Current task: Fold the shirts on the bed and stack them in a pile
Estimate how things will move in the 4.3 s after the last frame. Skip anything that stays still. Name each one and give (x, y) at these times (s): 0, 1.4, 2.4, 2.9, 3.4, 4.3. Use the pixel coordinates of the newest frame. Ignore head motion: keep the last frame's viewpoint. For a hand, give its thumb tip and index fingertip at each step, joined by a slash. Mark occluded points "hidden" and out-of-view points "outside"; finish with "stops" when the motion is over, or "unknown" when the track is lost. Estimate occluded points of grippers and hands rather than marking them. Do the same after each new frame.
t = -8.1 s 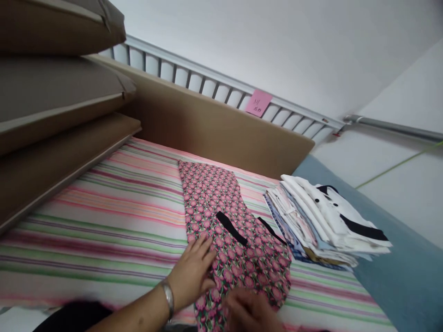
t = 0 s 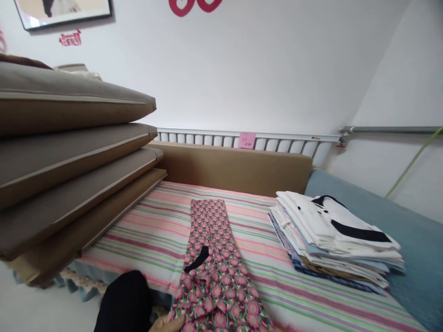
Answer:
pink floral shirt with black collar: hidden (211, 240) (208, 235) (209, 251) (208, 264) (208, 264)

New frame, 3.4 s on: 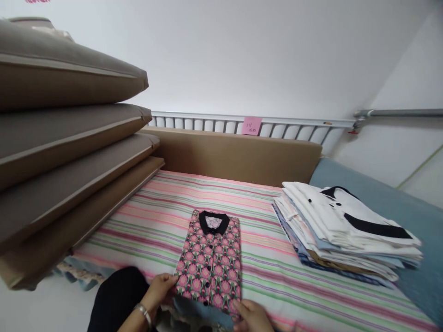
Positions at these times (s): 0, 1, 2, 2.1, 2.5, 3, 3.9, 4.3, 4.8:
pink floral shirt with black collar: (211, 260) (211, 259) (213, 257) (212, 258) (214, 258) (214, 254) (213, 254) (212, 253) (210, 250)
right hand: (230, 298)/(234, 311) (237, 260)/(235, 267) (239, 235)/(238, 241) (238, 235)/(238, 242) (239, 238)/(238, 242) (238, 220)/(240, 229) (240, 232)/(238, 236) (236, 253)/(236, 258) (210, 263)/(213, 248)

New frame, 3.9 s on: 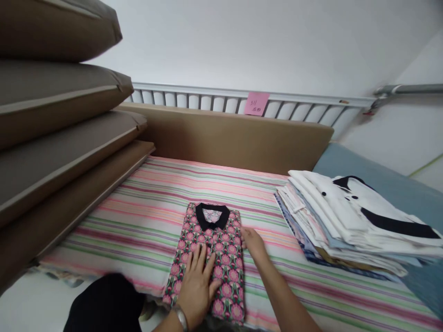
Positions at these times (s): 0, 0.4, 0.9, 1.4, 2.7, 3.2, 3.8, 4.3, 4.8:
pink floral shirt with black collar: (210, 254) (210, 253) (208, 251) (211, 257) (209, 260) (209, 262) (208, 263) (209, 254) (219, 240)
left hand: (216, 277)/(215, 251) (219, 280)/(215, 254) (201, 265)/(202, 247) unknown
right hand: (241, 227)/(238, 231) (237, 251)/(236, 256) (207, 266)/(210, 247) (222, 259)/(228, 242) (232, 278)/(229, 277) (232, 281)/(228, 278) (229, 305)/(229, 277) (218, 292)/(208, 267) unknown

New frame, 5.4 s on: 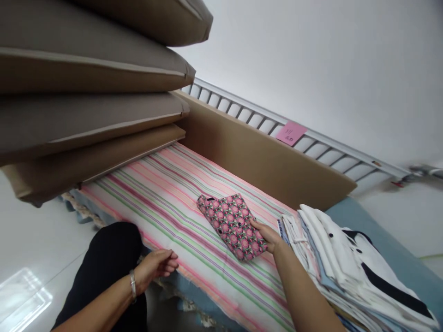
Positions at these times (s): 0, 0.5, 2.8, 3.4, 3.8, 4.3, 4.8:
pink floral shirt with black collar: (234, 226) (237, 220) (218, 229) (215, 248) (213, 251) stops
left hand: (173, 248)/(176, 257) (174, 247)/(176, 259) (176, 250)/(180, 259) (207, 277)/(207, 284) (208, 286)/(204, 292) (209, 286)/(203, 295) (208, 288)/(203, 295)
right hand: (247, 219)/(240, 222) (251, 212)/(244, 216) (228, 230)/(224, 230) (211, 298)/(204, 273) (241, 296)/(236, 287) (232, 297)/(232, 303) (230, 296)/(231, 304)

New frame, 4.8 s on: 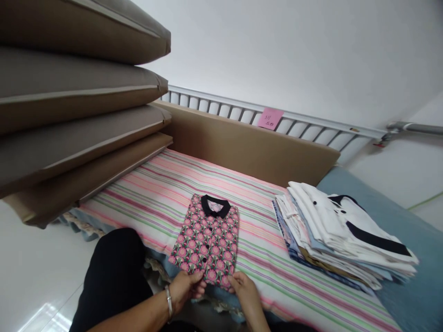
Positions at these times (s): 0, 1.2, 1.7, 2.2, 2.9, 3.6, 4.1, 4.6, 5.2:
pink floral shirt with black collar: (208, 241) (208, 246) (207, 248) (205, 249) (205, 244) (206, 245) (206, 244) (206, 243) (205, 249)
left hand: (205, 270)/(204, 279) (180, 251)/(178, 253) (175, 253)/(175, 255) (192, 281)/(191, 276) (193, 279)/(192, 268) (193, 278)/(192, 273) (193, 279)/(193, 274) (193, 278)/(194, 275) (190, 275)/(189, 273)
right hand: (228, 275)/(231, 282) (227, 243)/(229, 250) (227, 251)/(228, 256) (231, 252)/(232, 250) (202, 274)/(198, 273) (204, 273)/(201, 274) (201, 273)/(202, 272) unknown

